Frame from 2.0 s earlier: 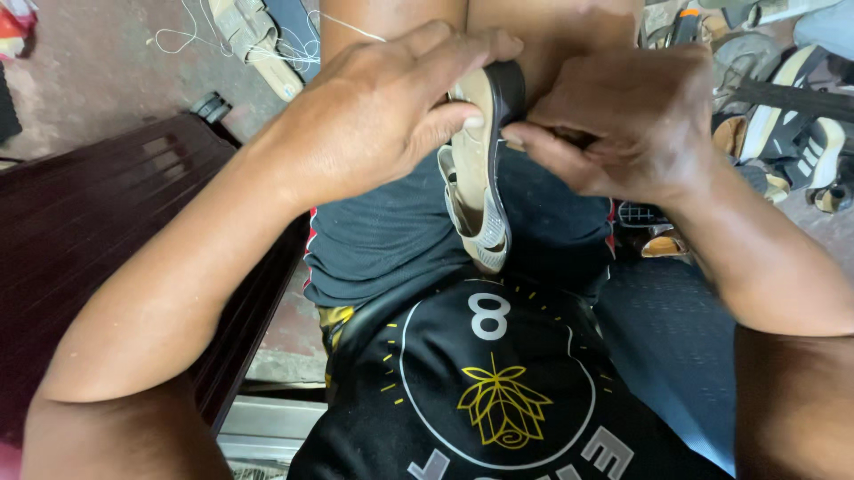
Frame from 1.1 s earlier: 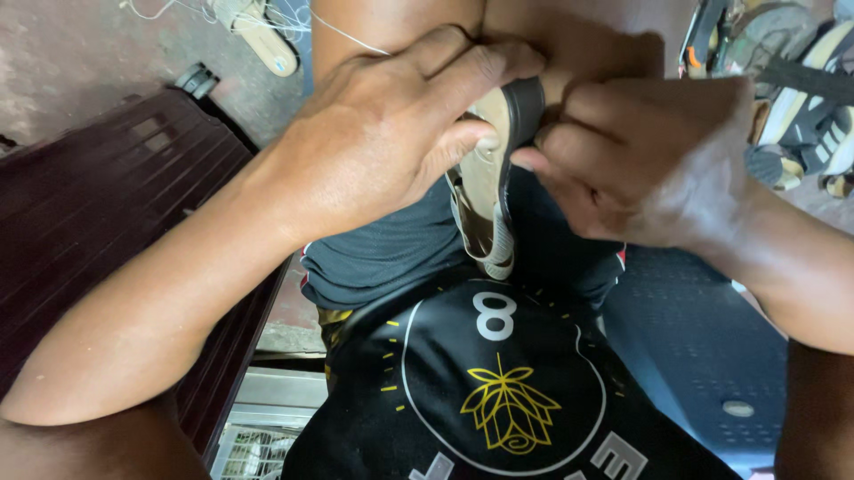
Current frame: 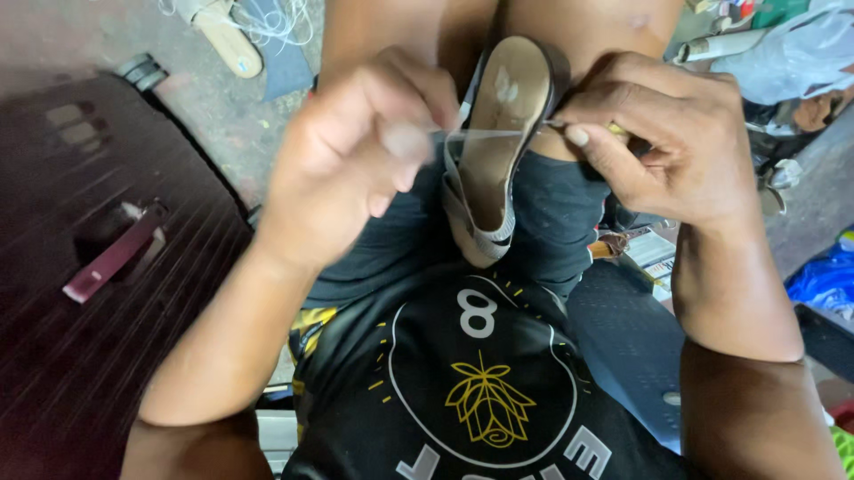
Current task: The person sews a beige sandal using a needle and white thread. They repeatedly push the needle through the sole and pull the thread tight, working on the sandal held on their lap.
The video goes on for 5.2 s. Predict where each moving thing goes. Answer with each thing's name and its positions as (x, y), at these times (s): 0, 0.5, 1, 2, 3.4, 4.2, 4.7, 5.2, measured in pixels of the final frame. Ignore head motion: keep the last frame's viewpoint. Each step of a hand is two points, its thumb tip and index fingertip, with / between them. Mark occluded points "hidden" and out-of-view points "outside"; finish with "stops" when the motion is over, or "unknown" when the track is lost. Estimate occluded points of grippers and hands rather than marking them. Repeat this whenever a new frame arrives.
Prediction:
beige sandal with silver straps: (495, 151) (486, 153) (486, 149) (502, 139) (560, 188) (538, 179) (530, 158) (541, 155)
wooden-handled sewing awl: (607, 129) (555, 115) (531, 116) (636, 87) (666, 193) hidden hidden hidden
white thread: (474, 133) (489, 123) (490, 120) (565, 118) hidden (565, 151) (529, 152) (546, 144)
left hand: (445, 140)/(436, 145) (465, 108)/(470, 101) (476, 116)/(459, 111) (533, 137)/(502, 21) (572, 172)/(648, 97) (571, 164)/(648, 51) (558, 173)/(621, 14) (539, 148)/(594, 21)
right hand: (575, 122)/(574, 118) (556, 118)/(555, 112) (525, 132)/(560, 112) (605, 104)/(692, 100) (617, 204)/(633, 193) (553, 159)/(574, 137) outside (591, 147)/(593, 111)

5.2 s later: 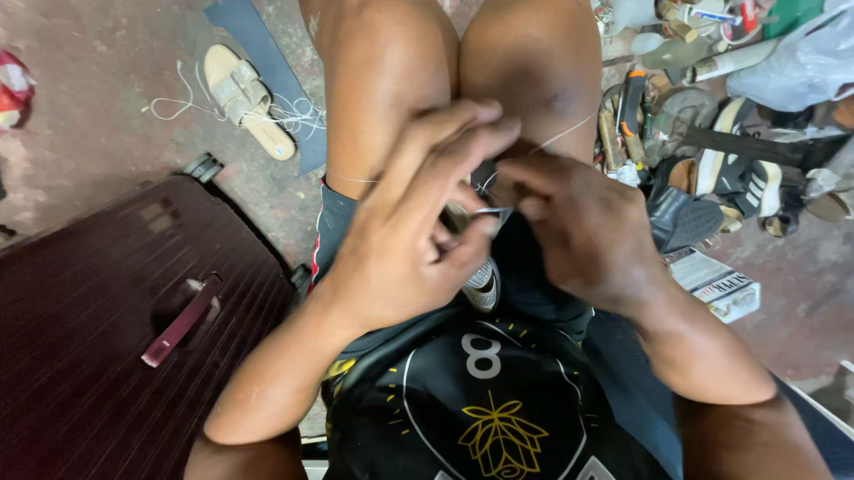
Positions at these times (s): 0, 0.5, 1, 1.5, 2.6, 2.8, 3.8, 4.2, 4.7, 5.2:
beige sandal with silver straps: (476, 224) (451, 218) (445, 208) (405, 233) (435, 214) (441, 204) (445, 205) (487, 247) (516, 286) (532, 294)
wooden-handled sewing awl: hidden (511, 194) (513, 192) (533, 220) (617, 183) (588, 150) (610, 154) (645, 188) (682, 247) (650, 304)
white thread: (491, 209) (403, 198) (370, 169) (403, 212) (481, 187) (426, 175) (401, 168) (489, 212) (571, 255) (618, 268)
left hand: (479, 216)/(483, 127) (398, 198)/(401, 191) (282, 147)/(230, 201) (421, 211)/(394, 181) (442, 192)/(416, 174) (453, 187)/(423, 171) (412, 174)/(365, 84) (510, 233)/(504, 139) (532, 253)/(540, 188) (536, 249)/(546, 177)
right hand: (543, 202)/(538, 172) (451, 211)/(488, 144) (454, 194)/(486, 140) (485, 259)/(524, 133) (603, 182)/(603, 196) (590, 157)/(586, 171) (616, 126)/(607, 152) (686, 146)/(667, 154) (733, 196)/(705, 189) (626, 283)/(615, 274)

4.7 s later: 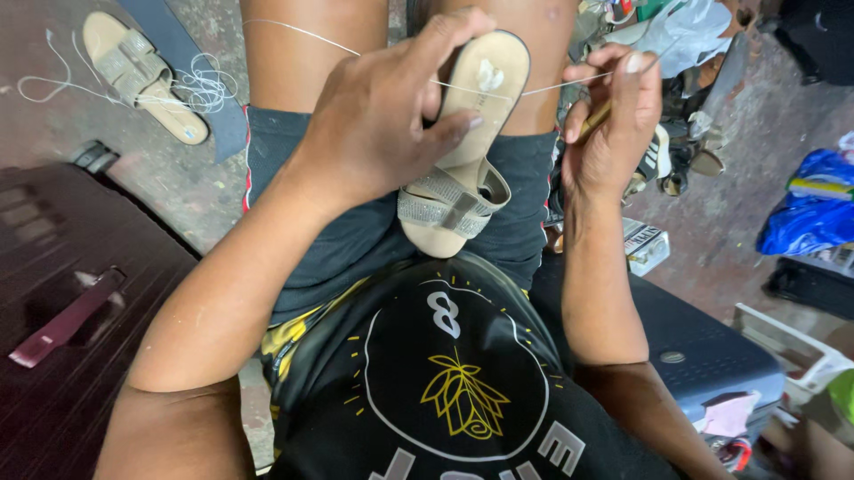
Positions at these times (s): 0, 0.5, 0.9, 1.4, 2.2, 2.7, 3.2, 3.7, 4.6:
beige sandal with silver straps: (464, 144) (480, 173) (516, 180) (537, 212) (484, 150) (448, 124) (441, 113) (452, 105) (442, 106)
wooden-handled sewing awl: (607, 109) (587, 183) (576, 171) (592, 187) (546, 126) (516, 110) (480, 89) (493, 95) (504, 77)
white thread: (514, 95) (557, 115) (393, 86) (393, 86) (495, 112) (469, 81) (452, 86) stops
left hand: (475, 122)/(477, 20) (479, 125)/(479, 38) (510, 122)/(503, 38) (546, 173)/(550, 85) (507, 144)/(499, 3) (433, 129)/(444, 12) (425, 123)/(442, 1) (425, 88)/outside (436, 59)/outside
right hand: (643, 39)/(619, 49) (563, 163)/(553, 162) (558, 176)/(532, 167) (542, 186)/(552, 180) (504, 138)/(516, 78) (579, 74)/(564, 61) (490, 99)/(477, 65) (508, 105)/(483, 69) (504, 71)/(492, 65)

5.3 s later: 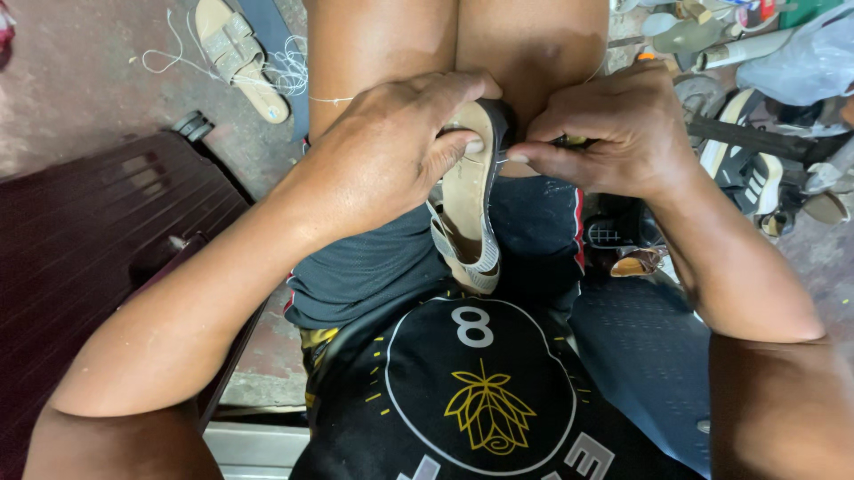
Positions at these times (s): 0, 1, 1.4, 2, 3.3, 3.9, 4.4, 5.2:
beige sandal with silver straps: (468, 195) (474, 192) (472, 181) (470, 182) (461, 185) (463, 177) (463, 161) (477, 169)
wooden-handled sewing awl: (563, 141) (529, 154) (529, 148) (521, 149) (542, 139) (495, 139) (511, 124) (594, 105)
white thread: (499, 160) (499, 160) (499, 160) (499, 160) (458, 145) (460, 145) (465, 136) (521, 126)
left hand: (471, 140)/(488, 82) (472, 148)/(492, 90) (473, 141)/(481, 91) (473, 135)/(482, 78) (433, 141)/(441, 132) (445, 152)/(438, 142) (453, 134)/(446, 124) (501, 161)/(470, 79)
right hand: (515, 152)/(541, 140) (517, 169)/(541, 155) (515, 169)/(537, 162) (514, 166)/(540, 158) (511, 141)/(516, 132) (503, 148)/(529, 143) (500, 146)/(569, 126) (600, 116)/(651, 112)

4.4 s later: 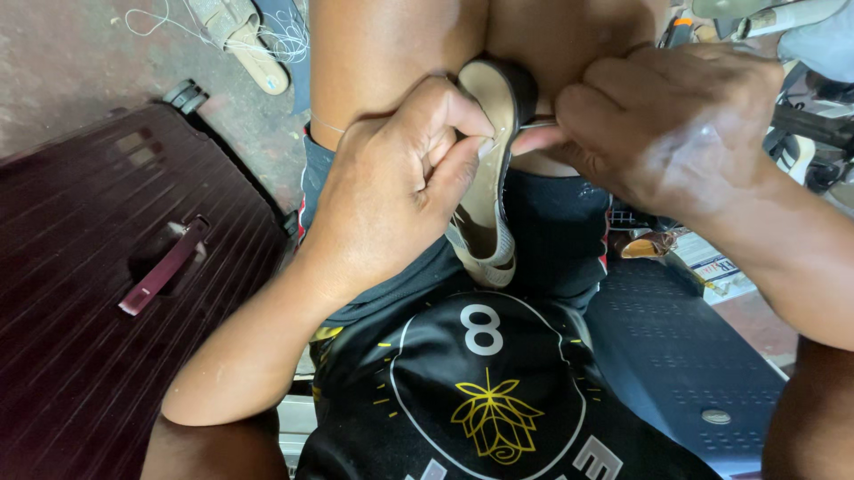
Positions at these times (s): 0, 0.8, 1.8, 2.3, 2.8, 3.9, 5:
beige sandal with silver straps: (487, 173) (497, 182) (526, 203) (524, 208) (514, 203) (483, 181) (482, 182)
wooden-handled sewing awl: (542, 123) (637, 97) (635, 173) hidden hidden (556, 152) (603, 191)
white thread: (488, 139) (547, 115) (541, 156) (539, 145) (530, 147) (484, 135) (454, 119)
left hand: (476, 141)/(469, 130) (531, 171)/(504, 84) (518, 173)/(553, 105) (560, 208)/(601, 98) (556, 201)/(564, 62) (483, 168)/(413, 155) outside
right hand: (527, 148)/(611, 127) (643, 111)/(704, 107) (580, 179)/(610, 160) (604, 123)/(628, 109) unknown

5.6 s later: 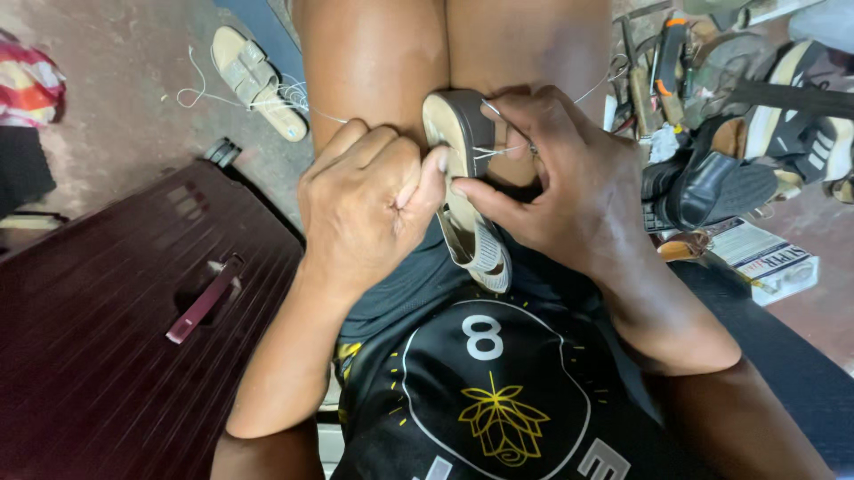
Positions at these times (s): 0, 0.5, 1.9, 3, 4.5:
beige sandal with silver straps: (467, 191) (471, 187) (471, 187) (520, 257) (478, 251)
wooden-handled sewing awl: (518, 132) (563, 151) (600, 141) (687, 190) (577, 268)
white thread: (487, 152) (472, 152) (421, 135) (581, 184) (499, 211)
left hand: (442, 154)/(401, 185) (393, 153)/(392, 166) (334, 92)/(287, 53) (559, 243)/(538, 167) (492, 249)/(488, 162)
right hand: (457, 185)/(502, 100) (505, 178)/(538, 137) (628, 62)/(601, 95) (692, 125)/(660, 138) (544, 240)/(527, 216)

